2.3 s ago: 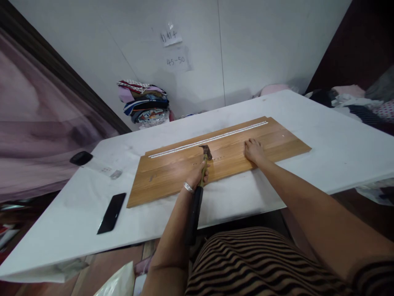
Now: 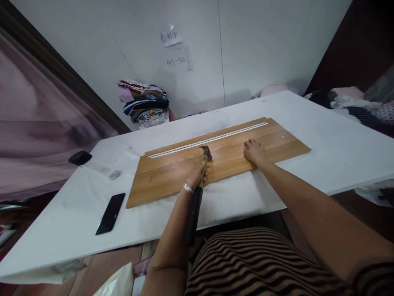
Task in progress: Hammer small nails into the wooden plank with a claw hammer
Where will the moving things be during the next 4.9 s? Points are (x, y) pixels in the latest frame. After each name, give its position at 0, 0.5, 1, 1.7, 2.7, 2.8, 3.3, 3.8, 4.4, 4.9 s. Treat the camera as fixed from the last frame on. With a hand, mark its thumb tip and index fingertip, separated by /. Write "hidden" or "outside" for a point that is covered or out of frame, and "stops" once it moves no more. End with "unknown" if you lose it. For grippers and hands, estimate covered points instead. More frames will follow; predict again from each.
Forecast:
claw hammer with yellow and black handle: (199, 190) (198, 189) (205, 174) (237, 184) (233, 185) stops
left hand: (207, 157)/(209, 166) (205, 156)/(208, 165) (200, 146)/(204, 150) (192, 163)/(190, 160) (192, 165)/(189, 161) (193, 164)/(188, 160) (191, 165)/(188, 161) (191, 165)/(188, 161) stops
right hand: (246, 146)/(244, 146) (246, 146)/(244, 145) (231, 151)/(230, 151) (218, 169)/(222, 171) (213, 172)/(218, 173) stops

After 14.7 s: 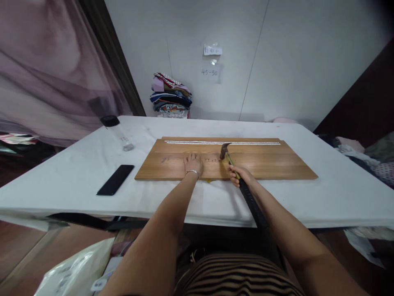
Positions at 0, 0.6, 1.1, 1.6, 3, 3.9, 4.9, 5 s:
claw hammer with yellow and black handle: (241, 183) (242, 182) (242, 182) (243, 183) (242, 183) (243, 183) (205, 178) (205, 178)
left hand: (200, 159)/(200, 158) (200, 160)/(200, 158) (200, 159)/(200, 158) (200, 159)/(200, 158) (200, 160)/(200, 158) (200, 160)/(201, 158) (213, 151)/(215, 160) unknown
right hand: (226, 165)/(229, 169) (226, 165)/(230, 169) (227, 165)/(230, 169) (226, 165)/(230, 169) (226, 166)/(229, 170) (226, 165)/(230, 169) (236, 157)/(234, 160) (247, 153)/(245, 152)

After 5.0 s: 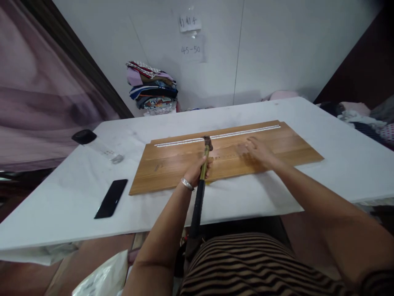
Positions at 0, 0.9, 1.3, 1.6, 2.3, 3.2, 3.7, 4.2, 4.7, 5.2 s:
right hand: (245, 145)/(243, 143) (255, 144)/(258, 143) (255, 144)/(257, 143) (255, 144)/(257, 144) (255, 144)/(257, 144) (259, 144)/(257, 144) (255, 144)/(257, 143) stops

